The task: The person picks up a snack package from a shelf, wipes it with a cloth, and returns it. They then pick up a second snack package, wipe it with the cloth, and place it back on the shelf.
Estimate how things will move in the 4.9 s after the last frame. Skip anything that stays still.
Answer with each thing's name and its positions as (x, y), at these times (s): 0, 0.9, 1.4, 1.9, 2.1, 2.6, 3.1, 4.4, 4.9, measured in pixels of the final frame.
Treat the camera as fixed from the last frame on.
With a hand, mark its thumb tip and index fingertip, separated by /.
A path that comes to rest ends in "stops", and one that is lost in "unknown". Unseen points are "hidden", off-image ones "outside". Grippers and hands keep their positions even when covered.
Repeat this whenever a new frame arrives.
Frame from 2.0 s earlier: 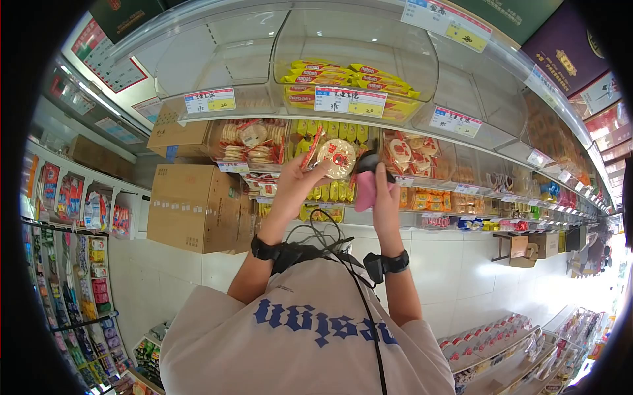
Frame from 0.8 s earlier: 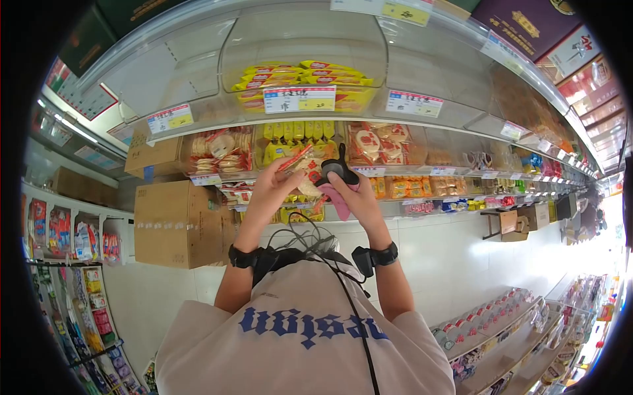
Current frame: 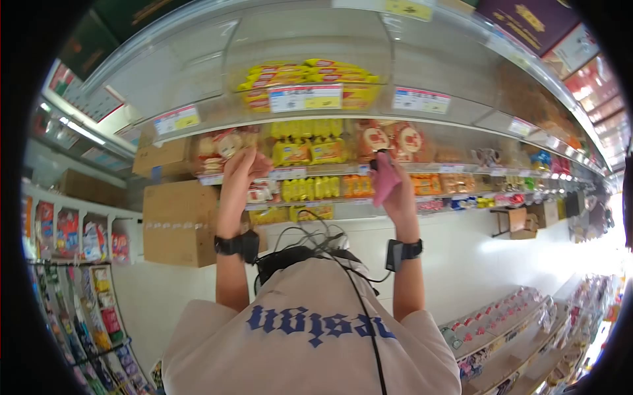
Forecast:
pink and black cloth: (384, 178) (364, 182) (337, 180) (350, 172) (355, 170) (356, 172) (335, 164) (351, 170) (329, 169)
round rice cracker packet: (229, 145) (246, 147) (305, 160) (319, 189) (327, 198) (327, 167) (314, 168) (322, 155) (307, 163)
left hand: (252, 151)/(261, 157) (243, 153)/(238, 149) (290, 171)/(292, 166) (312, 191)/(309, 180) (320, 205)/(314, 196) (317, 177)/(309, 162) (322, 172)/(319, 158) (299, 165)/(299, 157) (310, 168)/(316, 160)
right hand: (399, 165)/(385, 156) (374, 171)/(364, 167) (335, 164)/(322, 156) (336, 176)/(333, 171) (341, 172)/(339, 163) (345, 164)/(339, 164) (323, 174)/(321, 166) (341, 162)/(338, 159) (314, 178)/(321, 150)

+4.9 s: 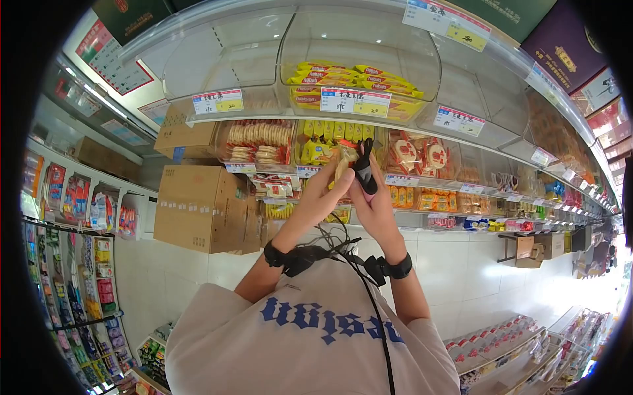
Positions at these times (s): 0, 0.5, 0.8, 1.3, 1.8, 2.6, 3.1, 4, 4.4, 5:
pink and black cloth: (366, 174) (370, 184) (379, 179) (369, 183) (383, 179) (412, 172) (394, 181) (429, 154) (427, 185) (416, 198)
round rice cracker packet: (345, 165) (339, 168) (333, 156) (343, 159) (349, 166) (365, 197) (362, 187) hidden hidden hidden
left hand: (350, 171)/(354, 164) (340, 167)/(342, 162) (331, 160)/(332, 149) (345, 167)/(340, 149) (354, 180)/(350, 157) (364, 202)/(365, 180) (356, 182)/(356, 167) (269, 141)/(274, 138) (257, 137)/(251, 131) (283, 108)/(272, 96)
right hand: (351, 181)/(361, 155) (357, 181)/(357, 178) (381, 169)/(370, 168) (367, 174)/(360, 174) (372, 174)/(373, 171) (399, 167)/(401, 168) (384, 181)/(386, 175) (431, 141)/(429, 136) (436, 177)/(431, 167) (424, 192)/(421, 182)

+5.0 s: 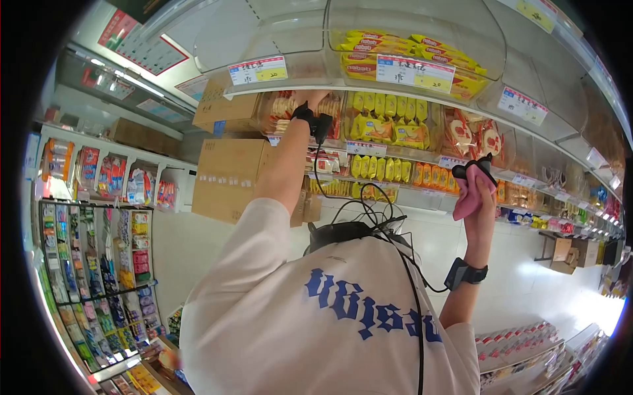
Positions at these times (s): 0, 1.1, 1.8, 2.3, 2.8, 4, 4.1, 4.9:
pink and black cloth: (472, 186) (477, 208) (464, 193) (461, 186) (426, 161) (431, 147) (432, 152) (418, 157)
round rice cracker packet: hidden hidden hidden (287, 111) (340, 133) (412, 155) (413, 161) (398, 138)
left hand: (330, 81)/(318, 68) (318, 86)/(306, 75) (317, 126)/(294, 93) (293, 112)/(286, 101) (342, 139)/(332, 123) (424, 173)/(417, 133) (422, 178)/(420, 139) (400, 136)/(397, 122)
right hand: (482, 180)/(478, 169) (486, 202)/(483, 192) (472, 187)/(468, 177) (470, 178)/(464, 169) (444, 158)/(433, 148) (430, 146)/(414, 148) (433, 141)/(422, 142) (405, 161)/(415, 137)

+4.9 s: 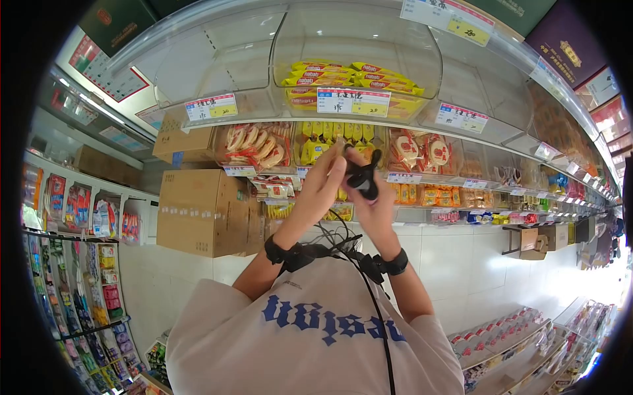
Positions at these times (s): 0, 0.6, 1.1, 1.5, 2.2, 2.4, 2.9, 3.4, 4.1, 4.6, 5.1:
pink and black cloth: (361, 178) (360, 183) (357, 184) (346, 181) (360, 183) (385, 181) (377, 200) (437, 164) (414, 196) (398, 195) (382, 194)
round rice cracker packet: (341, 163) (328, 172) (330, 172) (328, 157) (334, 172) (337, 175) (356, 171) (430, 147) hidden hidden hidden
left hand: (342, 161)/(340, 147) (320, 149)/(313, 175) (324, 152)/(330, 166) (332, 156)/(342, 155) (338, 173)/(338, 163) (340, 178)/(335, 167) (350, 180)/(349, 163) (294, 150)/(299, 148) (259, 149)/(241, 130) (245, 144)/(235, 134) (235, 148)/(230, 137)
right hand: (349, 183)/(357, 160) (346, 177)/(345, 180) (344, 180)/(343, 183) (346, 184)/(351, 158) (352, 179)/(351, 180) (387, 168)/(376, 178) (372, 190)/(370, 189) (446, 153)/(437, 148) (433, 184)/(419, 173) (410, 180)/(396, 172) (394, 183)/(386, 176)

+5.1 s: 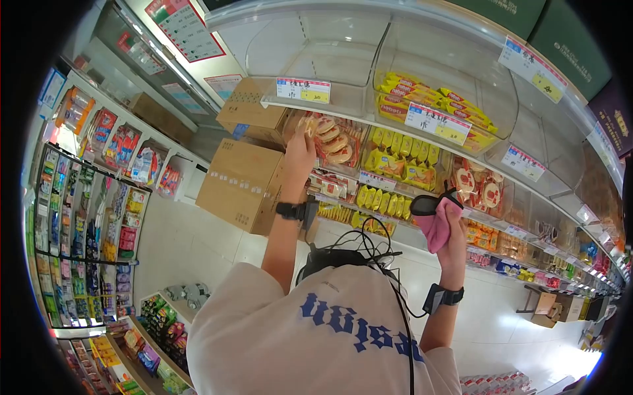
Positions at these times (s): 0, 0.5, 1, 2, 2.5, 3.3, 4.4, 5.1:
pink and black cloth: (436, 217) (424, 195) (445, 203) (430, 212) (422, 197) (411, 200) (428, 207) (449, 207)
round rice cracker packet: (306, 129) (401, 180) (420, 194) (404, 193) (401, 195) (401, 176) (409, 177) (426, 205)
left hand: (309, 136)/(306, 124) (382, 174)/(390, 164) (400, 191)/(407, 176) (402, 192)/(399, 171) (410, 191)/(412, 181) (408, 182)/(410, 174) (401, 174)/(400, 174) (420, 203)/(421, 188)
right hand: (451, 210)/(444, 201) (435, 188)/(422, 176) (446, 195)/(443, 184) (430, 204)/(424, 195) (410, 202)/(410, 192) (403, 209)/(418, 179) (421, 199)/(416, 195) (438, 204)/(436, 202)

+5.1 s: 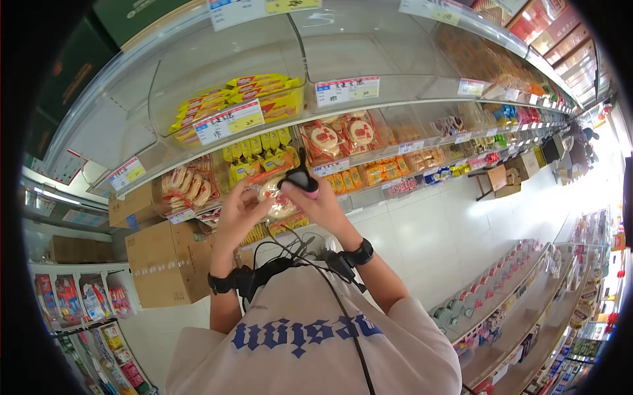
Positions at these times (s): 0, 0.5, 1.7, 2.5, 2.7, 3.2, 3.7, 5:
pink and black cloth: (301, 181) (308, 179) (318, 174) (295, 190) (271, 182) (270, 171) (251, 184) (255, 191)
round rice cracker packet: (277, 196) (290, 207) hidden hidden hidden hidden hidden hidden
round rice cracker packet: hidden hidden hidden (168, 204) (198, 189) (243, 181) (235, 202) (232, 204)
bunch of rice cracker packets: (190, 186) (190, 186) (179, 190) (167, 193) stops
left hand: (270, 198)/(264, 183) (281, 204)/(276, 190) (191, 194)/(176, 183) (174, 198)/(169, 191) (189, 202)/(187, 194) (226, 199)/(216, 185) (243, 198)/(236, 180) (228, 198)/(237, 195)
right hand: (286, 187)/(287, 184) (292, 187)/(296, 185) (324, 157)/(314, 152) (297, 173)/(290, 168) (278, 170)/(270, 168) (263, 168)/(256, 165) (247, 185)/(242, 186) (249, 180)/(246, 184)

